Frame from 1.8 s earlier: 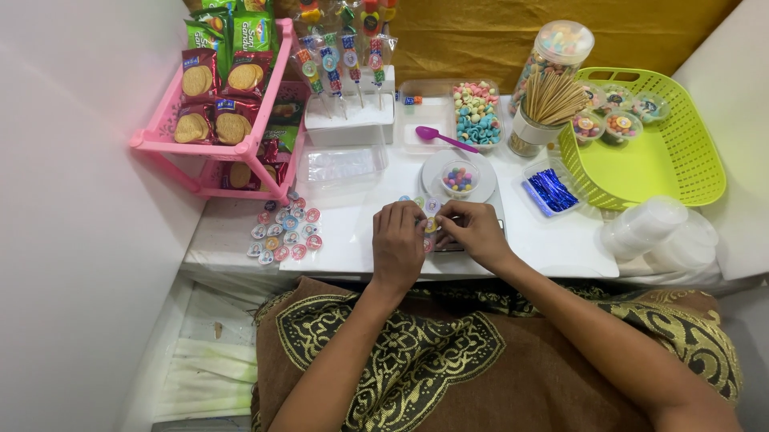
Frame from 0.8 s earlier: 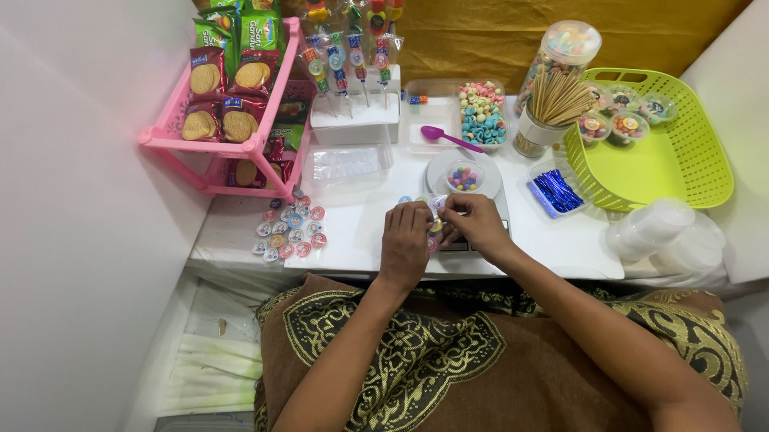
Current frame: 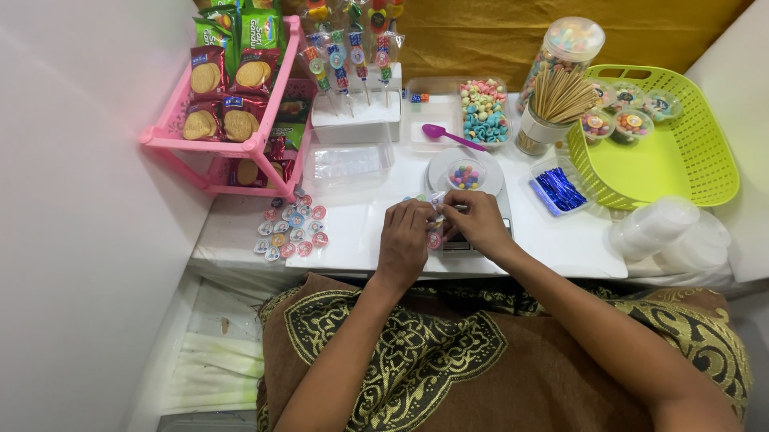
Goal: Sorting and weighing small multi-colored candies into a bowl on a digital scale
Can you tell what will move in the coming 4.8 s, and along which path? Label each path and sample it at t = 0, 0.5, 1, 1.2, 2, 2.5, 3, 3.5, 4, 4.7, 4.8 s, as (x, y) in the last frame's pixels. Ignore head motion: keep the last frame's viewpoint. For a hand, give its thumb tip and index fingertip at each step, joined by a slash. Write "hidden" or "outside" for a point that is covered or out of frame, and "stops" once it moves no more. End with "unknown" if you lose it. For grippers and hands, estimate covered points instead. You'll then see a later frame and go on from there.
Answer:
round yellow sticker: (435, 221) (434, 220) (420, 208) (397, 198) (384, 190) (403, 197) (426, 212) (463, 178) (471, 172) stops
clear sheet of round stickers: (435, 215) (434, 215) (428, 223) (391, 207) stops
left hand: (428, 215)/(435, 221) (432, 217)/(433, 222) (410, 206)/(413, 211) (387, 199)/(389, 200) (377, 194)/(376, 192) (400, 202)/(395, 197) (427, 216)/(423, 207) (425, 214)/(420, 197) (431, 219)/(430, 203) stops
right hand: (441, 209)/(440, 217) (441, 209)/(441, 219) (435, 217)/(430, 210) (432, 220)/(426, 191) (404, 264)/(399, 237) (426, 213)/(420, 202) (430, 214)/(428, 209) (463, 184)/(464, 172) (471, 179)/(474, 166) (471, 180)/(470, 170) (472, 182)/(469, 172)

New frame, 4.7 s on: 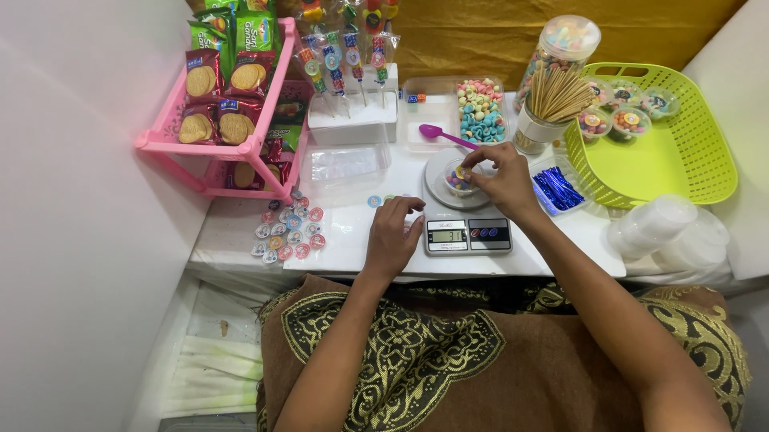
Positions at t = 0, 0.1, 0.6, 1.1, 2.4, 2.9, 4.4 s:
left hand: (423, 216)/(424, 202) (422, 218)/(424, 204) (424, 216)/(425, 199) (448, 221)/(451, 184) (466, 212)/(462, 182) (466, 212)/(460, 180) (469, 208)/(456, 173)
right hand: (464, 177)/(464, 166) (465, 178)/(463, 168) (466, 172)/(462, 163) (464, 170)/(464, 165) (463, 172)/(464, 168) (477, 153)/(472, 149) (459, 171)/(464, 152)

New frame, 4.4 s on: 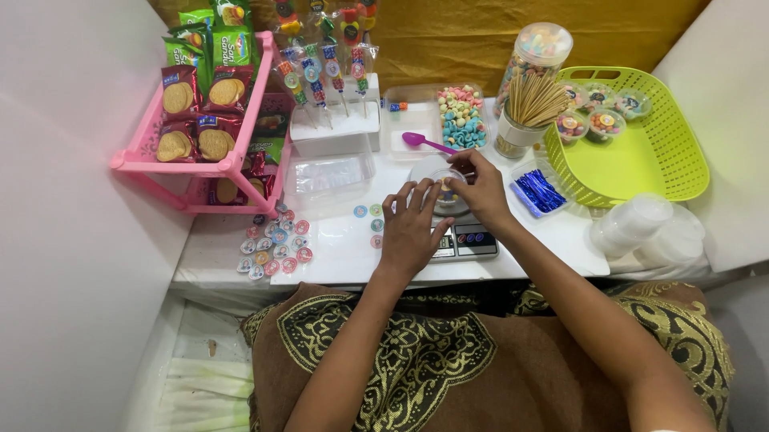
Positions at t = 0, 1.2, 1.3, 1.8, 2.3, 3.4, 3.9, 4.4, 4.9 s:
lidded clear cup of colorful candies: (447, 187) (449, 186) (448, 187) (452, 178) (622, 132) (641, 157) (652, 142) (657, 133) (661, 128)
round yellow sticker: (447, 184) (448, 181) (447, 182) (452, 174) (623, 128) (643, 154) (652, 139) (656, 130) (657, 125)
left hand: (456, 217)/(441, 183) (453, 218)/(441, 182) (448, 217)/(437, 181) (424, 210)/(416, 183) (423, 214)/(413, 186) (425, 215)/(416, 192) stops
right hand: (444, 180)/(448, 162) (451, 178)/(450, 162) (452, 173)/(453, 162) (442, 193)/(458, 160) (606, 145)/(636, 126) (648, 187)/(646, 167) (673, 183)/(653, 151) (659, 173)/(649, 141) (651, 171)/(651, 136)

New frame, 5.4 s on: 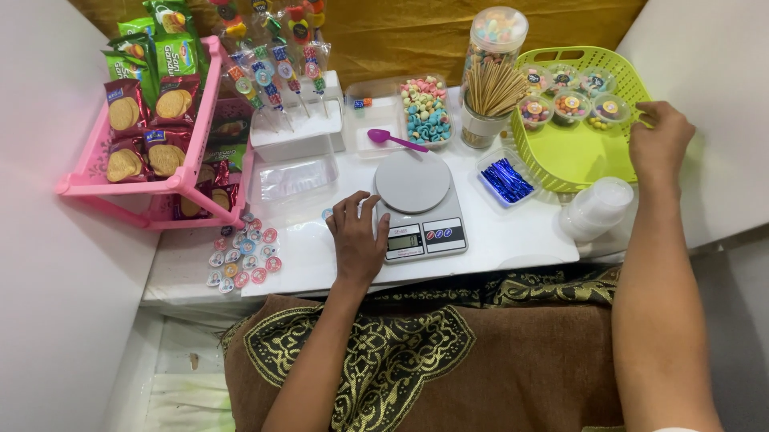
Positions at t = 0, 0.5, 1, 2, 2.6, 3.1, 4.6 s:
left hand: (386, 216)/(378, 198) (391, 220)/(383, 197) (402, 220)/(380, 199) (401, 230)/(385, 200) (399, 228)/(379, 198) (396, 228)/(376, 200) (375, 224)/(352, 183)
right hand: (642, 131)/(640, 107) (605, 85)/(592, 78) (438, 202)/(431, 172) (436, 216)/(437, 176) (525, 136)/(546, 132) (596, 213)/(611, 192) (422, 209)/(406, 183)

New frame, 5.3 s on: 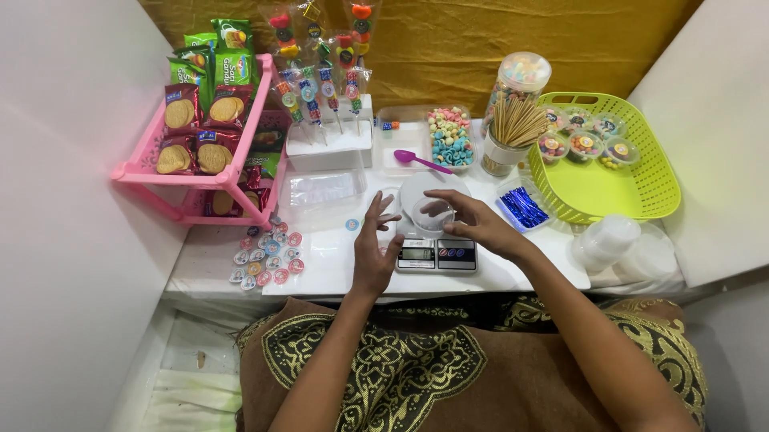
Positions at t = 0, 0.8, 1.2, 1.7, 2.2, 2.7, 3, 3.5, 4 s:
purple plastic spoon: (419, 161) (410, 160) (386, 158) (366, 170) (390, 162) stops
left hand: (403, 234)/(379, 193) (394, 228)/(389, 212) (394, 228)/(386, 217) (394, 228)/(385, 219) (381, 225)/(387, 218) (390, 224)/(385, 209) (388, 224)/(389, 208) stops
right hand: (441, 229)/(426, 194) (431, 175)/(426, 167) (392, 188)/(391, 178) (367, 164)/(364, 169) (453, 137)/(445, 133) (534, 158)/(540, 136) (531, 151)/(532, 137) (531, 135)/(534, 138) (530, 135)/(529, 135)

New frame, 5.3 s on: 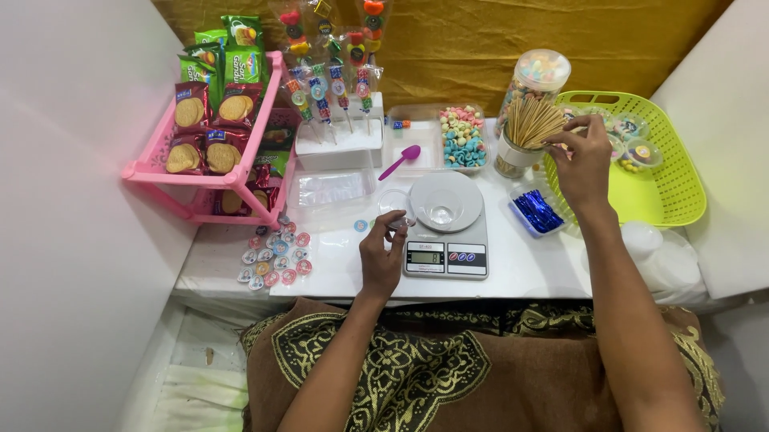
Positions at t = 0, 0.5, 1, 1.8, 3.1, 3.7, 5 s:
pair of wooden skewers: (558, 134) (597, 122) (481, 181) (485, 167) (502, 160) (498, 179) (467, 182)
left hand: (406, 228)/(404, 212) (406, 228)/(403, 213) (403, 226)/(405, 214) (402, 225)/(404, 212) (404, 225)/(404, 212) (404, 224)/(404, 212) (397, 231)/(400, 227)
right hand: (548, 148)/(546, 142) (644, 105)/(641, 111) (479, 172)/(480, 169) (493, 163)/(488, 164) (506, 159)/(498, 155) (512, 175)/(503, 174) (470, 178)/(461, 178)

